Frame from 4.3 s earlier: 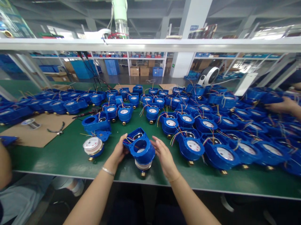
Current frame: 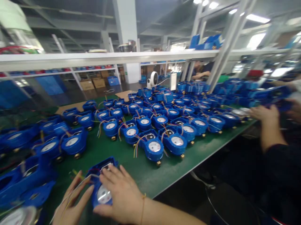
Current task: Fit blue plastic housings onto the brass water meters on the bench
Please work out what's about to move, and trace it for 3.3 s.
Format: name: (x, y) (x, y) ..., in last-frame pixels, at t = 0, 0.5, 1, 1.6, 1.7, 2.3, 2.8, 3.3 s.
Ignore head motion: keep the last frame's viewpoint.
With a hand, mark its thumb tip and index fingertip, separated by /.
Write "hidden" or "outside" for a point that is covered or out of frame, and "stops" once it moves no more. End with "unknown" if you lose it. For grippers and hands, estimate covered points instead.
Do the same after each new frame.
blue plastic housing: (103, 186) (105, 187) (106, 187) (97, 150) (97, 147) (98, 138) (97, 128) (96, 126)
brass water meter with white dial: (105, 194) (106, 193) (108, 193) (98, 152) (98, 148) (98, 139) (98, 129) (96, 127)
assembled blue water meter with wires: (111, 128) (111, 128) (111, 128) (111, 128) (111, 125) (115, 124) stops

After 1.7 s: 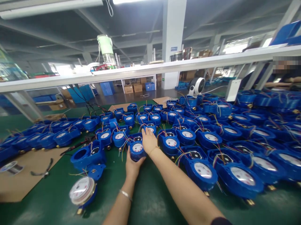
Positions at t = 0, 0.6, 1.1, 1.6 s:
blue plastic housing: (137, 148) (137, 140) (137, 130) (136, 128)
brass water meter with white dial: (137, 149) (137, 141) (137, 131) (136, 129)
left hand: (143, 157)/(128, 146) (143, 147)/(130, 140) (141, 137)/(132, 133) (141, 141)/(130, 137)
right hand: (147, 139)/(144, 131) (150, 132)/(149, 127) (151, 132)/(150, 127) (149, 136)/(150, 127)

